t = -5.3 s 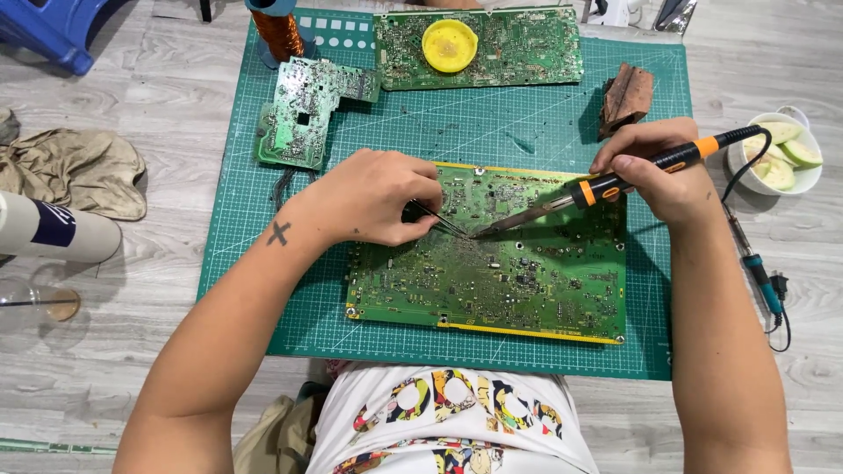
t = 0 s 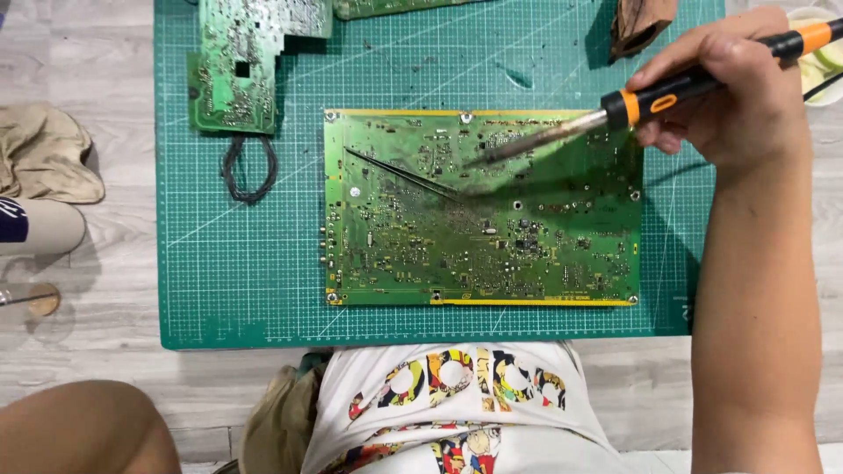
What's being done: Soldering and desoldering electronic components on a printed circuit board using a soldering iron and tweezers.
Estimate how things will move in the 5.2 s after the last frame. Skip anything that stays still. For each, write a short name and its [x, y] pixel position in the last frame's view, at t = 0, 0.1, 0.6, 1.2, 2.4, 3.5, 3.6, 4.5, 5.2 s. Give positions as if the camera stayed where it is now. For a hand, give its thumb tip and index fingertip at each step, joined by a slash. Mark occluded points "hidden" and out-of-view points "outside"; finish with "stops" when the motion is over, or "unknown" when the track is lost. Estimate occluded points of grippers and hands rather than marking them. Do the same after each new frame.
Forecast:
black and orange soldering iron: [651, 101] [629, 87] [631, 114] [619, 133] [611, 138] [606, 140] [609, 140] stops
thin metal tweezers: [402, 174] [402, 174] [418, 191] [412, 188] [403, 184] [405, 189] [405, 189] [405, 190] [410, 197]
right hand: [710, 61]/[645, 77] [677, 63]/[629, 64] [653, 84]/[639, 98] [631, 111]/[610, 112] [625, 122]/[601, 114] [618, 125]/[596, 117] [618, 124]/[597, 117] [635, 121]/[610, 114] [629, 129]/[602, 119]

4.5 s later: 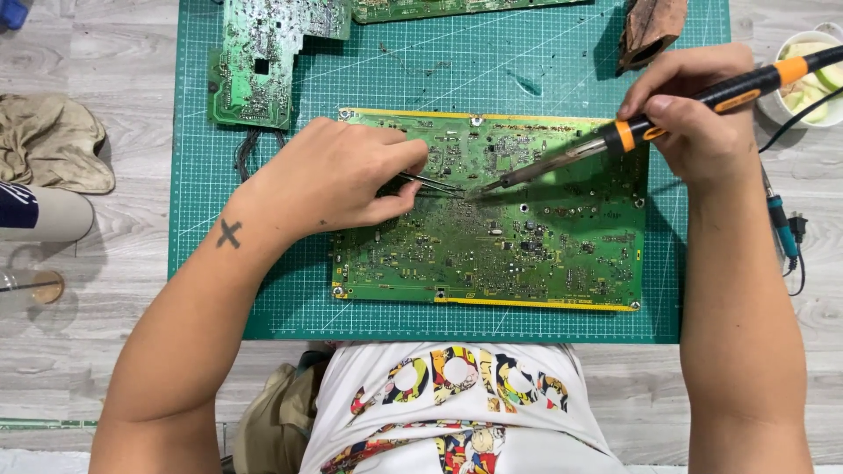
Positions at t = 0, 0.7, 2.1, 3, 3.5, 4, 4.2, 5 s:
right hand: [656, 112]/[630, 105] [650, 121]/[621, 110] [652, 122]/[620, 110] [648, 125]/[619, 113] [648, 125]/[616, 116] [649, 124]/[619, 113] stops

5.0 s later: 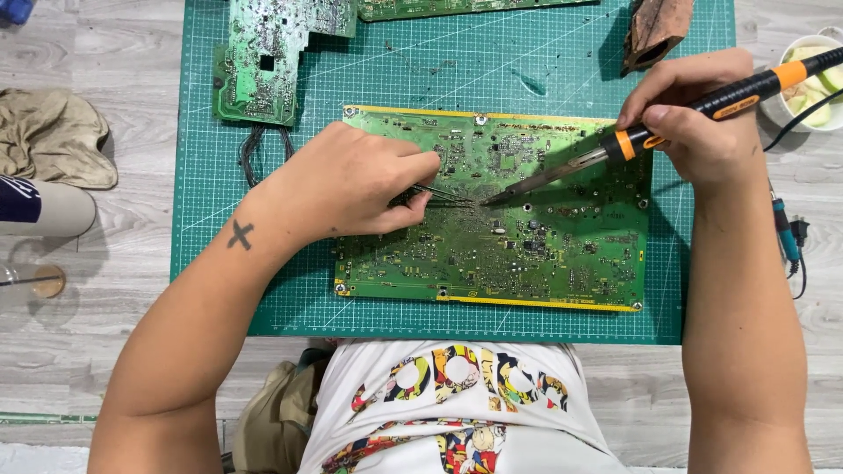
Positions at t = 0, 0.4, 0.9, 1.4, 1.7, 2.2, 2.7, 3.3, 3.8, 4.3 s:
right hand: [657, 124]/[625, 112] [653, 124]/[625, 115] [648, 120]/[622, 115] [650, 122]/[624, 119] [644, 118]/[619, 119] [641, 118]/[615, 120] [643, 116]/[618, 118] [642, 115]/[618, 116] [635, 115]/[614, 118] [636, 118]/[612, 119]

